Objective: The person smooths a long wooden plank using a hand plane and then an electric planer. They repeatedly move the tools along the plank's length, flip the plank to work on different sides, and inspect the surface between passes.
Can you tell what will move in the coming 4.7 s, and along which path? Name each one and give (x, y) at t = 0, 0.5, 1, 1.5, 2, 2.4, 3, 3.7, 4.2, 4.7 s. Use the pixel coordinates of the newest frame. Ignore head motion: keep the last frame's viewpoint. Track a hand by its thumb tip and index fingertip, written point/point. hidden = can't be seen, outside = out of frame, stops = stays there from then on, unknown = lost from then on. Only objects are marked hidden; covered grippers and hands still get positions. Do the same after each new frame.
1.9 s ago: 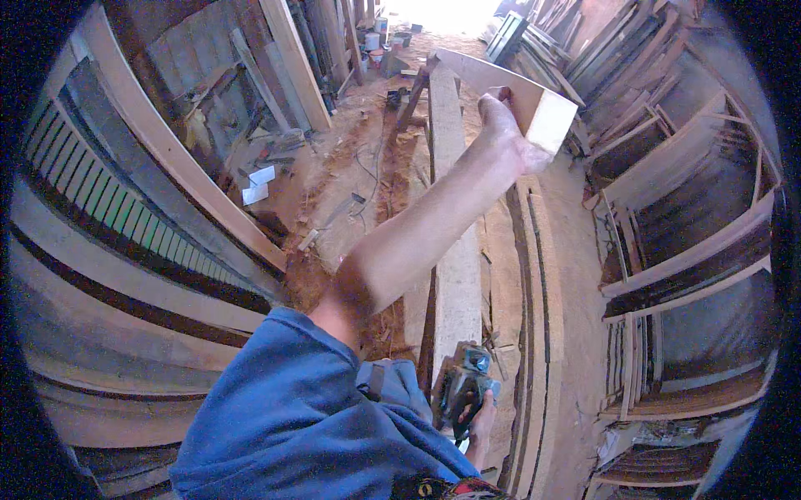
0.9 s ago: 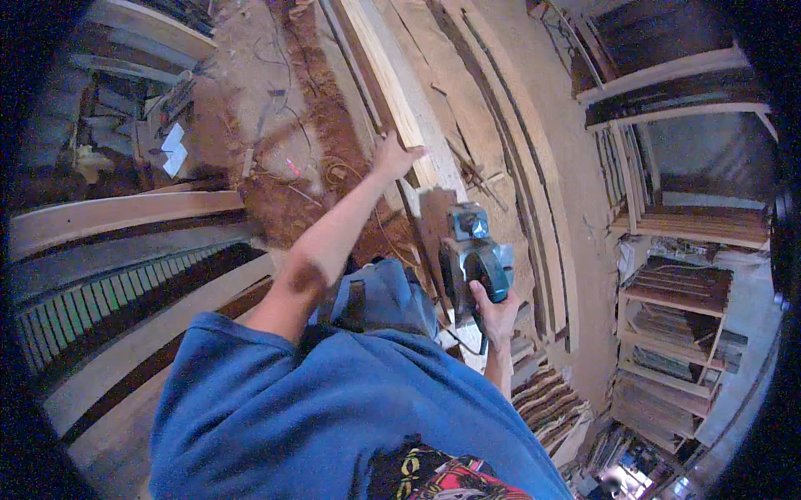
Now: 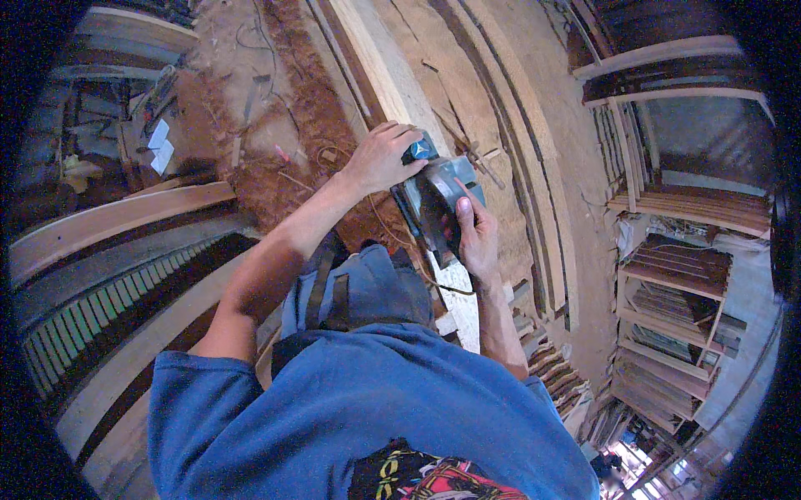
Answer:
teal electric planer: (434, 194) (429, 185) (423, 166) (405, 118) (438, 203) (397, 97) (444, 210) (431, 184) (400, 132) (343, 25)
planer power cord: (434, 284) (431, 280) (424, 271) (404, 239) (433, 282) (404, 218) (439, 293) (452, 289) (437, 268) (408, 203)
left hand: (422, 162)/(423, 133) (374, 154)/(365, 133) (288, 277)/(281, 279) (299, 259)/(293, 258) (308, 268)/(302, 268) (305, 267)/(301, 267) (315, 265)/(311, 265) (447, 316)/(437, 294) (421, 315)/(415, 299) (398, 277)/(395, 268)
right hand: (459, 199)/(453, 185) (456, 190)/(449, 181) (450, 156)/(444, 141) (430, 124)/(434, 119) (476, 228)/(469, 220) (435, 92)/(431, 108) (482, 240)/(472, 236) (475, 195)/(467, 194) (437, 118)/(435, 123) outside/(374, 3)

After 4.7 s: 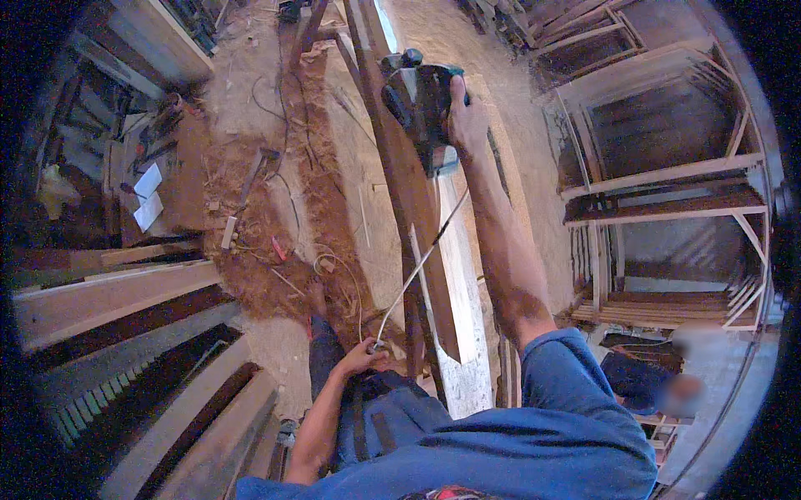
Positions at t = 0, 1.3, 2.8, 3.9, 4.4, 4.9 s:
long pale wooden plank: (425, 206) (425, 206) (476, 320) (445, 245) (582, 410) (573, 371)
teal electric planer: (423, 102) (464, 275) (500, 432) (498, 427) (496, 428) (482, 387)
planer power cord: (407, 285) (387, 321) (397, 361) hidden hidden hidden
left hand: (387, 353)/(383, 344) (312, 352)/(319, 337) (440, 341)/(408, 318) (437, 328)/(400, 307) (485, 403)/(492, 363) (523, 452)/(569, 417)
right hand: (455, 77)/(451, 93) (504, 285)/(485, 291) (527, 418)/(511, 428) (524, 413)/(509, 425) (522, 414)/(508, 422) (504, 392)/(491, 386)

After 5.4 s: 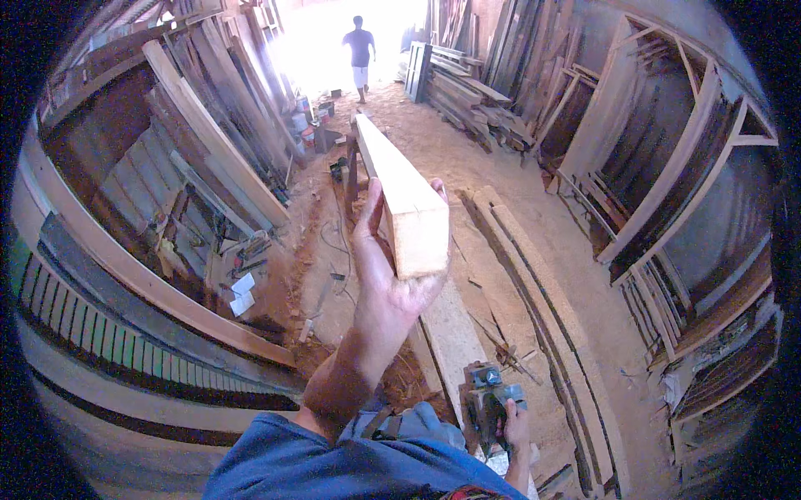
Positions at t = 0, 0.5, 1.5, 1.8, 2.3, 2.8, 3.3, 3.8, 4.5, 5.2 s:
long pale wooden plank: (407, 194) (411, 181) (423, 170) (433, 158) (427, 154) (416, 150) (412, 167) (368, 253) (393, 236) (408, 262)
left hand: (364, 184)/(404, 170) (369, 163)/(410, 151) (380, 167)/(424, 150) (385, 168)/(422, 154) (386, 160)/(425, 157) (382, 154)/(421, 157) (381, 173)/(423, 178) (408, 359)/(390, 349) (454, 349)/(420, 336) (457, 351)/(426, 337)
right hand: (510, 403)/(503, 417) (510, 404)/(504, 418) (514, 399)/(507, 417) (519, 396)/(506, 415) (520, 396)/(513, 413) (521, 395)/(512, 409) (522, 394)/(512, 401) (517, 406)/(507, 422) (519, 417)/(510, 434) (523, 421)/(509, 436)

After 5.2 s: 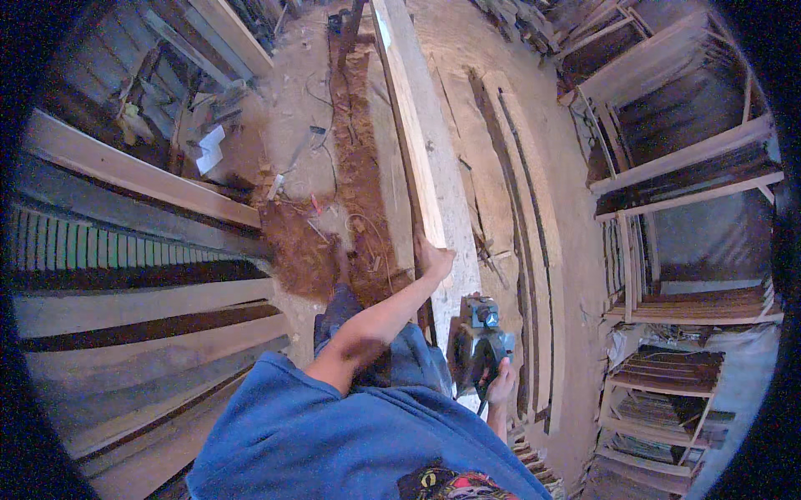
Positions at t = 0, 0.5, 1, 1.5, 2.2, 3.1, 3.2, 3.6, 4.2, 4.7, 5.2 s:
long pale wooden plank: (413, 137) (422, 189) (390, 112) stops
teal electric planer: (478, 344) (484, 347) (459, 328) (455, 316) (448, 278) (433, 177) (430, 162) (426, 115) (423, 94) (420, 63) (421, 33)
planer power cord: (481, 406) (454, 406) (449, 391) (448, 377) (440, 355) (439, 318) (431, 305) (407, 243) (376, 169) (374, 142) (378, 117)
left hand: (448, 253)/(415, 229) (429, 231)/(420, 228) (437, 272)/(435, 248) (450, 292)/(453, 270) (383, 273)/(377, 264) (423, 342)/(421, 332) (412, 331)/(410, 322) (377, 259)/(378, 248) (263, 100)/(270, 86) (233, 54)/(239, 59) (331, 149)/(334, 149)
right hand: (508, 359)/(489, 368) (498, 358)/(491, 364) (459, 352)/(474, 339) (474, 333)/(471, 317) (475, 290)/(473, 277) (459, 174)/(457, 183) (458, 156)/(456, 165) (454, 104)/(453, 112) (447, 80)/(445, 94) (440, 43)/(437, 54) (430, 8)/(433, 21)

